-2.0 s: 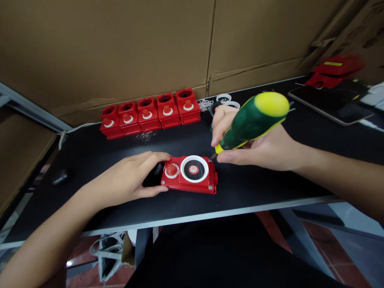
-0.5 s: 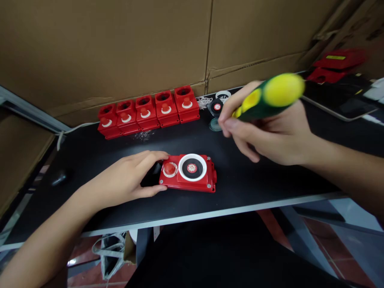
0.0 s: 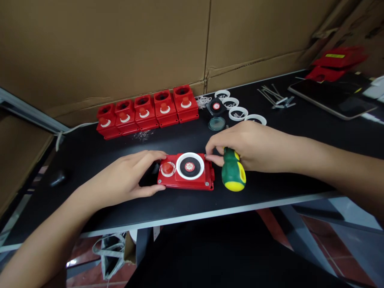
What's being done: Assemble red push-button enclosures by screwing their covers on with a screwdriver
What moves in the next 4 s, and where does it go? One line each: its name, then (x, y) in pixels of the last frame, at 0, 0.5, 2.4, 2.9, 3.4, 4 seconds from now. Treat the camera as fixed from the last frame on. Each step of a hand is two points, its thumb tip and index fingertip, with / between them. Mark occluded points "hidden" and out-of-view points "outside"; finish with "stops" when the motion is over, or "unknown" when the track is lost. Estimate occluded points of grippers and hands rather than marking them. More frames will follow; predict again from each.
green and yellow screwdriver: (232, 170) (226, 172) (257, 148) (251, 130) (244, 109) (269, 93)
right hand: (220, 158)/(214, 162) (214, 161)/(207, 158) (259, 156)/(261, 146) unknown

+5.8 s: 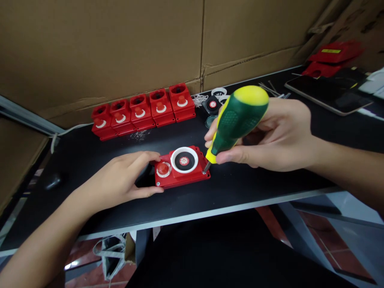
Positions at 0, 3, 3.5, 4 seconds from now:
green and yellow screwdriver: (234, 124) (212, 97) (208, 102) (213, 102)
red push-button enclosure with white ring: (182, 168) (186, 149) stops
small silver screw: (203, 174) (210, 148) stops
left hand: (165, 193)/(158, 164) (170, 168)/(165, 144) stops
right hand: (211, 170)/(215, 149) (193, 116)/(258, 88) (227, 110)/(257, 110) (213, 104)/(252, 96)

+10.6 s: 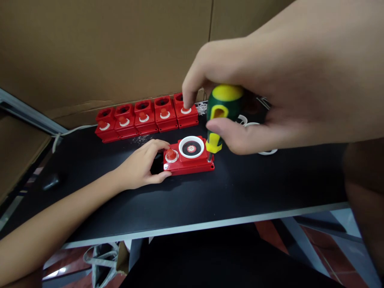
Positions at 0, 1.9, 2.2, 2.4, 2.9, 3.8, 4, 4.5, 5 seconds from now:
green and yellow screwdriver: (219, 116) hidden hidden (214, 79) hidden hidden (227, 125) (222, 129) (223, 132)
small silver screw: (209, 161) hidden hidden (186, 164) (185, 167) hidden hidden hidden hidden
small silver screw: (166, 166) hidden hidden hidden hidden hidden hidden hidden (175, 175)
left hand: (170, 173)/(169, 150) (170, 177)/(193, 165) (169, 181)/(188, 170) (170, 180)/(186, 170) (168, 181)/(189, 175) (167, 179)/(179, 175) (166, 168)/(177, 153) (167, 167)/(178, 153) (177, 179)/(169, 145)

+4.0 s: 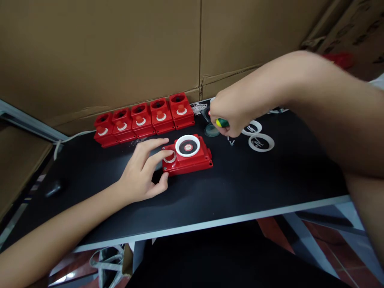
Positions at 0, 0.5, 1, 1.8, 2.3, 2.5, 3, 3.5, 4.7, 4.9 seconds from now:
green and yellow screwdriver: (223, 124) (219, 128) (219, 131) (210, 105) (206, 93) (202, 97) (196, 109) (201, 98) (196, 115) (196, 109)
red push-button enclosure with white ring: (187, 155) (187, 156) (184, 157) (178, 165) stops
small silver screw: hidden hidden (170, 177) (195, 153) (196, 150) stops
left hand: (164, 170)/(174, 154) (166, 169)/(175, 154) (176, 180)/(165, 147) (167, 180)/(164, 169) (169, 175)/(168, 145) (169, 174)/(170, 145) (170, 175)/(169, 145) (169, 175)/(168, 145) (168, 182)/(169, 145) (168, 181)/(170, 145)
right hand: (231, 134)/(241, 125) (229, 135)/(238, 131) (219, 146)/(222, 145) (156, 95)/(190, 121) (177, 54)/(197, 88) (176, 62)/(188, 89) (174, 77)/(184, 108) (177, 60)/(191, 92) (183, 111)/(185, 119) (197, 92)/(180, 118)

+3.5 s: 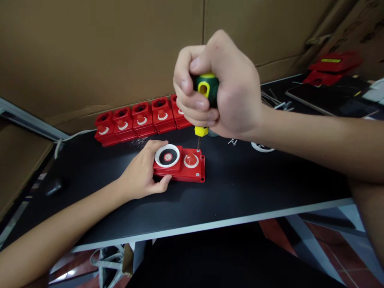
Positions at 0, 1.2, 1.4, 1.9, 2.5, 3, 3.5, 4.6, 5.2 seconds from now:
green and yellow screwdriver: (205, 96) (199, 113) (199, 108) (204, 105) (199, 103) (203, 104) (195, 107) (199, 103) (206, 103)
left hand: (170, 174)/(169, 144) (169, 181)/(170, 144) (169, 180)/(171, 144) (169, 181)/(171, 144) (168, 180)/(170, 146) (168, 180)/(170, 160) stops
right hand: (180, 57)/(194, 90) (185, 109)/(187, 118) (200, 90)/(183, 117) (184, 96)/(219, 101) (206, 109)/(173, 107) (180, 101)/(202, 94) (207, 102)/(160, 110) (211, 103)/(189, 100) (206, 103)/(184, 95)

